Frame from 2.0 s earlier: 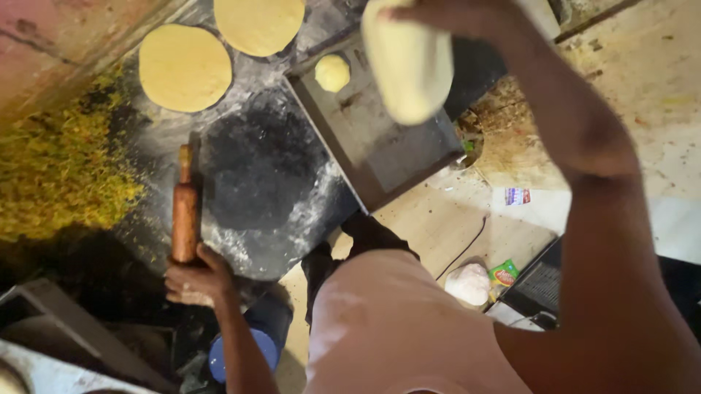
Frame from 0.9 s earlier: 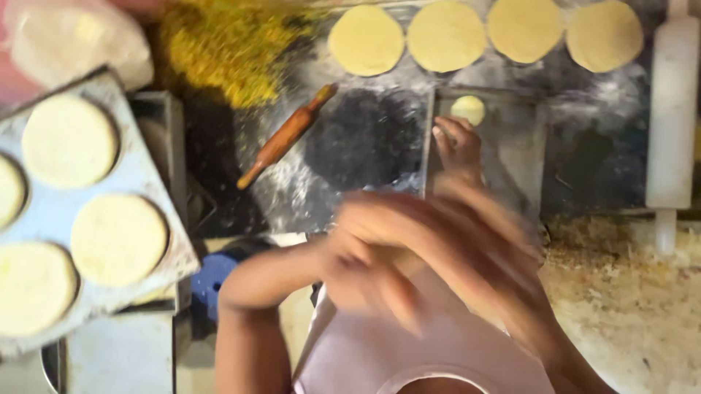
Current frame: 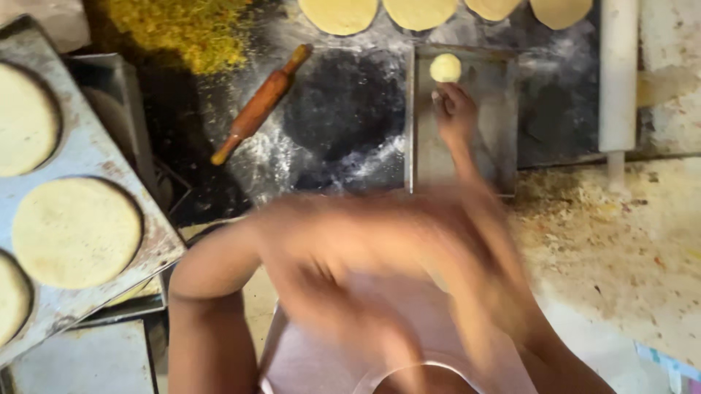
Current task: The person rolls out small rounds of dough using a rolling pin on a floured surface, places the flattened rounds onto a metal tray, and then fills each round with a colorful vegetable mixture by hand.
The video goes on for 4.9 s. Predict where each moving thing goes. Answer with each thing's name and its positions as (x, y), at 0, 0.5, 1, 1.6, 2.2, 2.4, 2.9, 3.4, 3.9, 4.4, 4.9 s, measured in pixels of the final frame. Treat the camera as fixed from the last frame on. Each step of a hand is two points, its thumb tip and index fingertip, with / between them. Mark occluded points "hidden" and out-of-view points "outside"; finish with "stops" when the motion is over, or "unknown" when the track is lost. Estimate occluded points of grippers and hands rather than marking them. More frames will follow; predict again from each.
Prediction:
wooden rolling pin: (261, 105) (254, 99) (256, 105) (261, 103) (235, 102) stops
pale dough piece: (445, 69) (443, 62) (335, 98) (317, 113) (295, 126) (297, 108) stops
small deep metal tray: (462, 120) (462, 120) (462, 120) (462, 120) (462, 120) (462, 120) (469, 132) (224, 360) outside outside outside
large shallow metal tray: (82, 363) (82, 363) (82, 363) (82, 363) (82, 363) (82, 363) (82, 363) (82, 363) (82, 363) (82, 363) (86, 378)
left hand: (461, 321)/(490, 290) (247, 141)/(219, 117) (246, 140)/(221, 127) (247, 140)/(223, 127) (310, 137)/(294, 122) (403, 165)/(386, 140) (409, 175)/(397, 148) outside outside outside outside
right hand: (435, 96)/(440, 86) (439, 69)/(451, 52) (354, 108)/(345, 94) (312, 130)/(302, 101) (381, 96)/(378, 84) (498, 128)/(505, 121) (511, 176)/(516, 165) (292, 314)/(280, 294) (240, 355)/(226, 342) (202, 336)/(210, 331) (197, 316)/(206, 314)

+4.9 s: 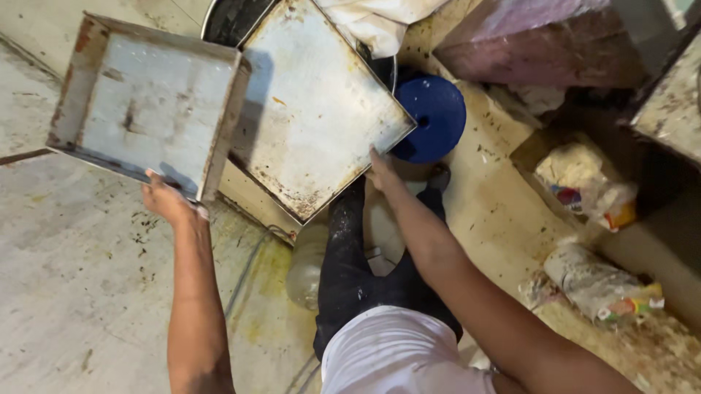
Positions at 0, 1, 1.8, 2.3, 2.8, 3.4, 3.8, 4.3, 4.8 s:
wooden rolling pin: outside outside outside outside outside outside outside outside (625, 53)
small deep metal tray: (148, 107) (176, 110) (295, 52) stops
large shallow metal tray: (312, 109) (457, 218) outside outside hidden hidden hidden hidden outside
left hand: (151, 172)/(158, 171) (206, 142)/(192, 139) (636, 250)/(615, 221) outside outside outside outside outside (671, 131)/outside
right hand: (367, 141)/(367, 144) (485, 269)/(483, 265) outside/(610, 385) (628, 371)/(626, 347) (518, 316)/(523, 316) (508, 325)/(503, 323) (506, 319)/(501, 316) (549, 306)/(554, 305) (680, 341)/(691, 379)

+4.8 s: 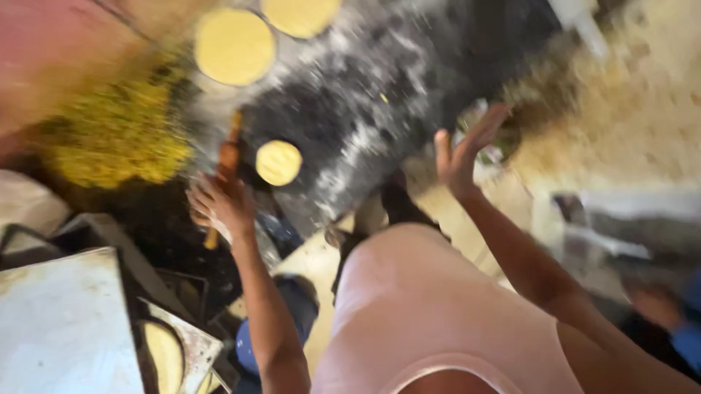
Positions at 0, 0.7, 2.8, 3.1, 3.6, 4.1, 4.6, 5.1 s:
wooden rolling pin: (227, 175) (244, 145) (307, 204) (311, 204) (297, 164) (279, 118) (309, 181) (312, 193)
pale dough piece: (278, 163) (278, 163) hidden (292, 112) (292, 139) (292, 139) (289, 142) (281, 155)
left hand: (245, 181)/(205, 171) (245, 168)/(221, 172) (299, 221)/(274, 209) (302, 219)/(277, 206) (289, 181)/(262, 171) (238, 100)/(217, 94) (294, 202)/(279, 188) (299, 212)/(281, 194)
right hand: (439, 135)/(490, 115) (255, 145)/(261, 133) unknown

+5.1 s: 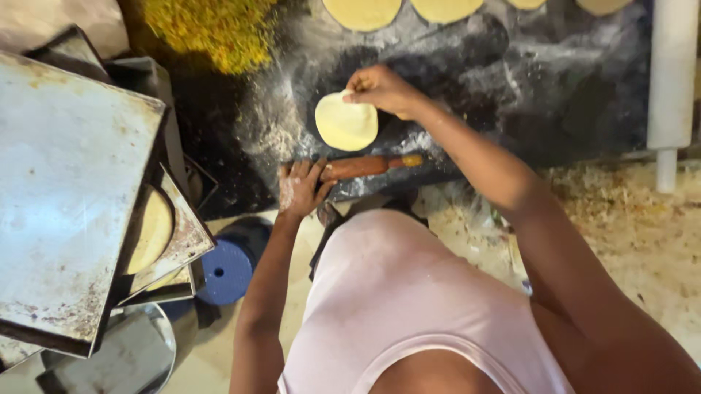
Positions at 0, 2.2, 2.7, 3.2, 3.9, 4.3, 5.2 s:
wooden rolling pin: (353, 169) (348, 87) (360, 133) (347, 90) (261, 131) (273, 131) (275, 101)
pale dough piece: (346, 120) (352, 56) (352, 56) (352, 56) (360, 103) (381, 116) (535, 2)
left hand: (333, 181)/(323, 157) (315, 72)/(298, 72) (344, 152)/(326, 136) (312, 87)/(296, 82) (272, 158)/(243, 160) (325, 131)/(308, 103) (465, 76)/(486, 43)

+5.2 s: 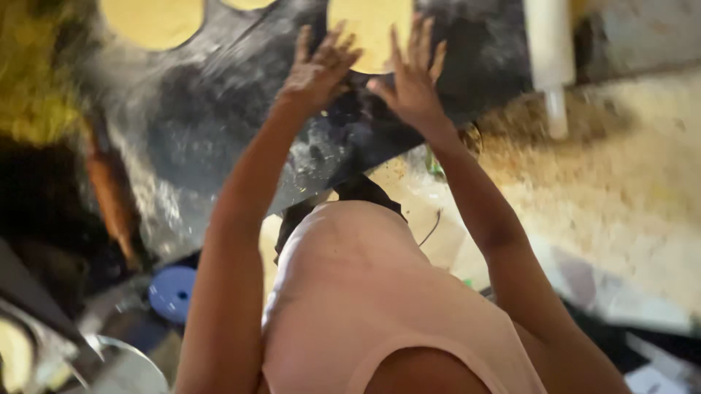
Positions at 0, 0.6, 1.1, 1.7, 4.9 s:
wooden rolling pin: (109, 192) (95, 190) (272, 139) (526, 88) (309, 63)
pale dough piece: (370, 24) (379, 59) stops
pile of yellow vegetable mixture: (33, 82) (33, 82) (33, 82) (33, 82) (93, 137)
left hand: (345, 86)/(358, 46) (148, 193)/(95, 193) (170, 204)/(156, 169) (165, 195)/(135, 182) (64, 156)/(20, 147)
right hand: (373, 85)/(394, 35) (322, 84)/(318, 75) (283, 153)/(295, 135) (513, 87)/(550, 68) unknown

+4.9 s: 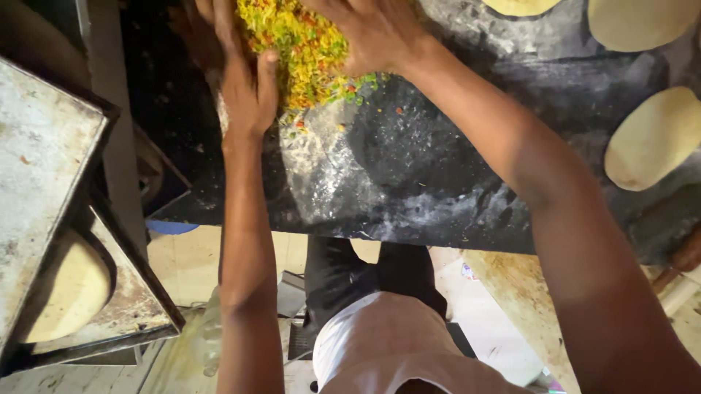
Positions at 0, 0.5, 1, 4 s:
pile of yellow vegetable mixture: (301, 49) (299, 51) (312, 40) outside
left hand: (277, 61)/outside (247, 50)/(191, 4) (253, 75)/outside (266, 52)/(236, 18)

